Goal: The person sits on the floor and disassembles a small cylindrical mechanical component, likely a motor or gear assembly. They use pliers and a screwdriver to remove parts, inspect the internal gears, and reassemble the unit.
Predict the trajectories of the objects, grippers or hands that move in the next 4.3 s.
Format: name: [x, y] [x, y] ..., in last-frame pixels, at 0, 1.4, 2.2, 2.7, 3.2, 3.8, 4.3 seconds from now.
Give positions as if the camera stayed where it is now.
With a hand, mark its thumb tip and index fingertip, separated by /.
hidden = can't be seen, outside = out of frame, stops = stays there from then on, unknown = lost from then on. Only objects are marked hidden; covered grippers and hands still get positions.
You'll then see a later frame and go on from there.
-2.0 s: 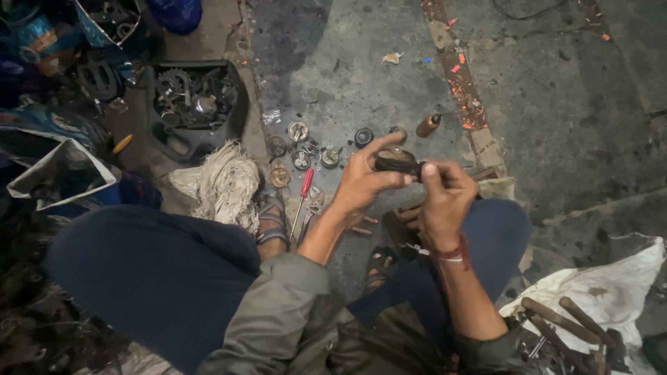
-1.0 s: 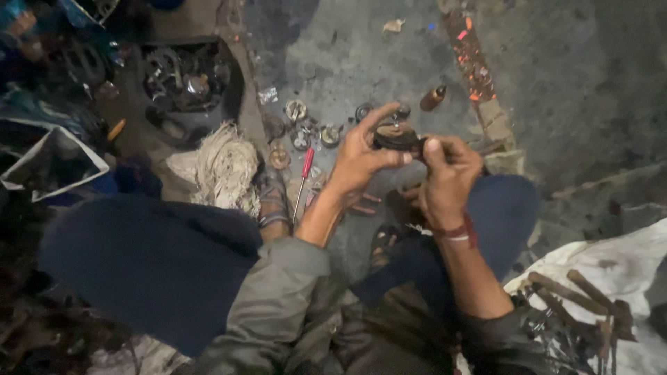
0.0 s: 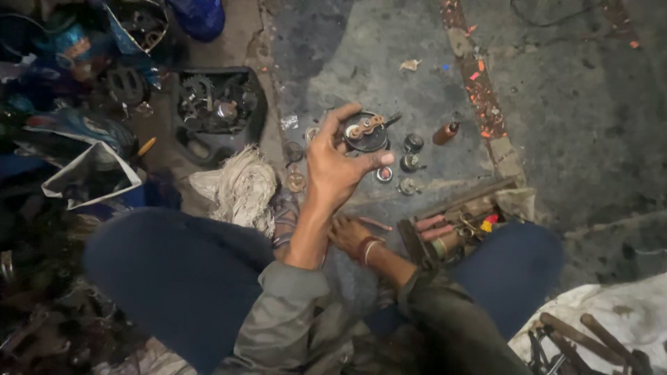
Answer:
bicycle bell base with gears and lever: [366, 132] [402, 153] [413, 157] [412, 152] [412, 152] [414, 154] [418, 161]
left hand: [391, 156]/[361, 107] [427, 182]/[416, 119] [425, 191]/[423, 126] [422, 186]/[418, 124] [423, 186]/[420, 123] [424, 190]/[423, 129] [428, 191]/[429, 134]
right hand: [340, 241]/[333, 229] [436, 180]/[433, 119] [445, 157]/[444, 145] [447, 165]/[453, 105] [442, 185]/[456, 110] [438, 176]/[443, 128] [441, 157]/[449, 148]

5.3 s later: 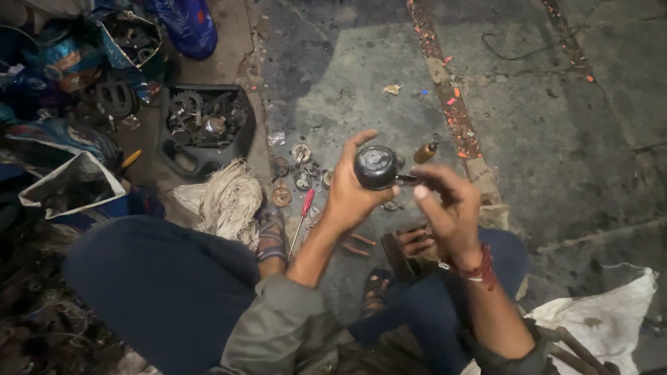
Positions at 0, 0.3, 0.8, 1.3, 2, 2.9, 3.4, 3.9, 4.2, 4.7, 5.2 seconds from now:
bicycle bell base with gears and lever: [379, 183] [382, 188] [382, 190] [384, 193] [381, 189] [400, 188] [396, 183] [391, 178] [393, 180] [390, 178] [395, 185]
black bell dome: [375, 166] [380, 171] [383, 173] [384, 176] [381, 175] [405, 174] [397, 169] [393, 165] [394, 166] [391, 164] [396, 170]
left hand: [400, 192]/[375, 133] [399, 203]/[389, 136] [404, 201]/[392, 148] [403, 209]/[395, 148] [397, 204]/[387, 150] [411, 204]/[406, 184] [400, 192]/[407, 182] [396, 187]/[402, 179] [396, 190]/[403, 177] [395, 188]/[402, 177] [396, 196]/[409, 184]
right hand: [421, 192]/[417, 177] [418, 184]/[417, 184] [408, 188]/[412, 185] [415, 185]/[414, 181] [409, 191]/[411, 189] [432, 186]/[429, 191] [431, 184]/[426, 190] [426, 173]/[421, 181] [429, 180]/[424, 184] [429, 183]/[424, 189] [440, 177]/[424, 179]

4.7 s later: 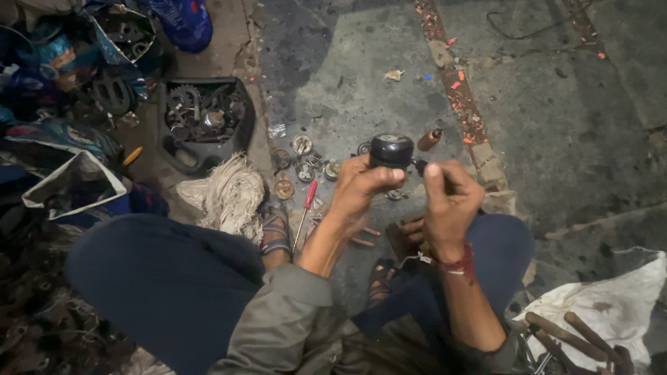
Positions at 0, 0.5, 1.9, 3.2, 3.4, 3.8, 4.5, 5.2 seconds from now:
bicycle bell base with gears and lever: [391, 164] [395, 171] [413, 160] [404, 181] [401, 177] [397, 173] [400, 175] [380, 160]
black bell dome: [392, 149] [397, 155] [411, 146] [401, 164] [400, 160] [399, 156] [412, 169] [393, 158]
left hand: [396, 174]/[403, 163] [396, 183]/[411, 170] [383, 152]/[417, 180] [405, 201]/[416, 170] [409, 197]/[411, 164] [404, 191]/[408, 159] [407, 197]/[403, 162] [389, 179]/[375, 148]
right hand: [432, 169]/[427, 175] [444, 163]/[427, 164] [445, 148]/[437, 170] [448, 162]/[441, 168] [445, 159]/[439, 162] [439, 165]/[434, 170] [417, 188]/[438, 134] [435, 177]/[451, 150]

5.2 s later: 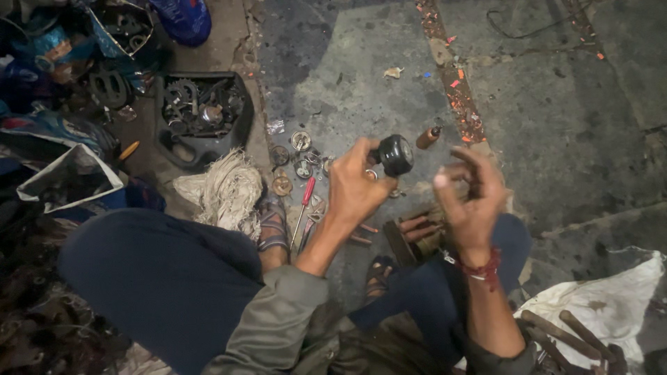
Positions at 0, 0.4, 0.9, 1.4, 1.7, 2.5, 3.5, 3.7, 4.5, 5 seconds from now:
bicycle bell base with gears and lever: [384, 157] [398, 168] [398, 169] [394, 170] [397, 172] [395, 173] [392, 178] [392, 177] [387, 170] [387, 169]
left hand: [392, 176]/[379, 145] [403, 182]/[400, 159] [404, 183]/[404, 157] [399, 184]/[403, 157] [397, 186]/[406, 157] [401, 187]/[399, 160] [394, 190]/[394, 165] [395, 192]/[394, 166] [385, 184]/[385, 157] [383, 184]/[383, 156]
right hand: [438, 175]/[455, 148] [426, 167]/[421, 173] [433, 174]/[431, 177] [430, 167]/[429, 175] [432, 168]/[430, 173] [425, 173]/[424, 174] [420, 175]/[420, 177] [421, 186]/[420, 187] [403, 188]/[425, 134] [401, 180]/[422, 140]

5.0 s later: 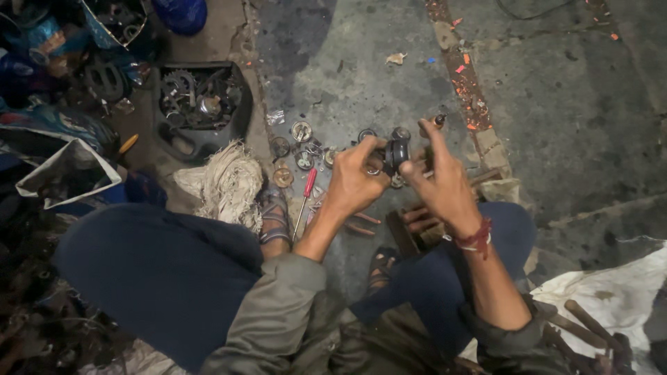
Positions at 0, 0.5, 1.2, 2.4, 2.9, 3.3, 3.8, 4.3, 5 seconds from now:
bicycle bell base with gears and lever: [388, 157] [386, 159] [370, 140] [360, 145] [383, 152] [404, 155] stops
black bell dome: [399, 155] [392, 157] [372, 180] [362, 199] hidden hidden hidden hidden hidden
chrome bell dome with orange emblem: hidden hidden hidden hidden [422, 137] [416, 154] [417, 161] [420, 156] [417, 155]
left hand: [383, 172]/[383, 144] [382, 170]/[383, 142] [374, 159]/[366, 129] [360, 159]/[351, 135] [377, 158]/[370, 130] [398, 174]/[392, 153] [403, 179]/[394, 151] [399, 174]/[398, 148] [412, 173]/[401, 142]
right hand: [402, 168]/[424, 126] [390, 186]/[407, 119] [364, 191]/[368, 174] [371, 169]/[379, 168] [442, 146]/[430, 116] [429, 170]/[421, 130] [430, 175]/[417, 138] [425, 173]/[422, 135] [418, 174]/[438, 123]

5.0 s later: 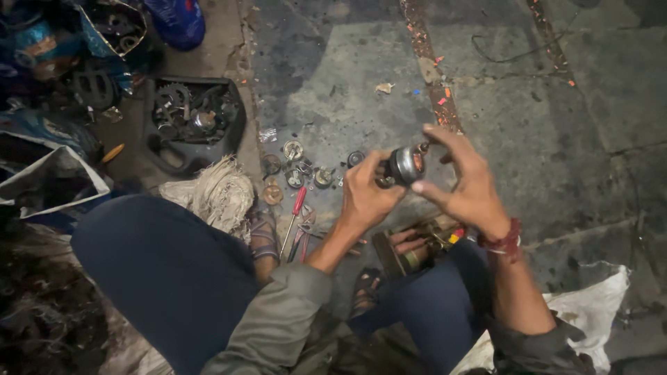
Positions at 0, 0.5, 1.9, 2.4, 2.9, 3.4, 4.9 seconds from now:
bicycle bell base with gears and lever: [394, 169] [394, 169] [381, 157] [381, 160] [379, 160] [378, 165] [379, 192]
chrome bell dome with orange emblem: [409, 166] [408, 167] [382, 144] [385, 147] [380, 146] [383, 152] [389, 190]
left hand: [401, 184]/[391, 156] [401, 187]/[392, 156] [386, 169]/[386, 149] [389, 174]/[385, 148] [380, 171]/[384, 151] [381, 179]/[379, 154] [382, 206]/[376, 181]
right hand: [413, 180]/[430, 136] [415, 186]/[413, 136] [421, 157]/[418, 156] [414, 160]/[411, 160] [412, 155]/[408, 153] [407, 162]/[406, 163] [391, 202]/[391, 163]

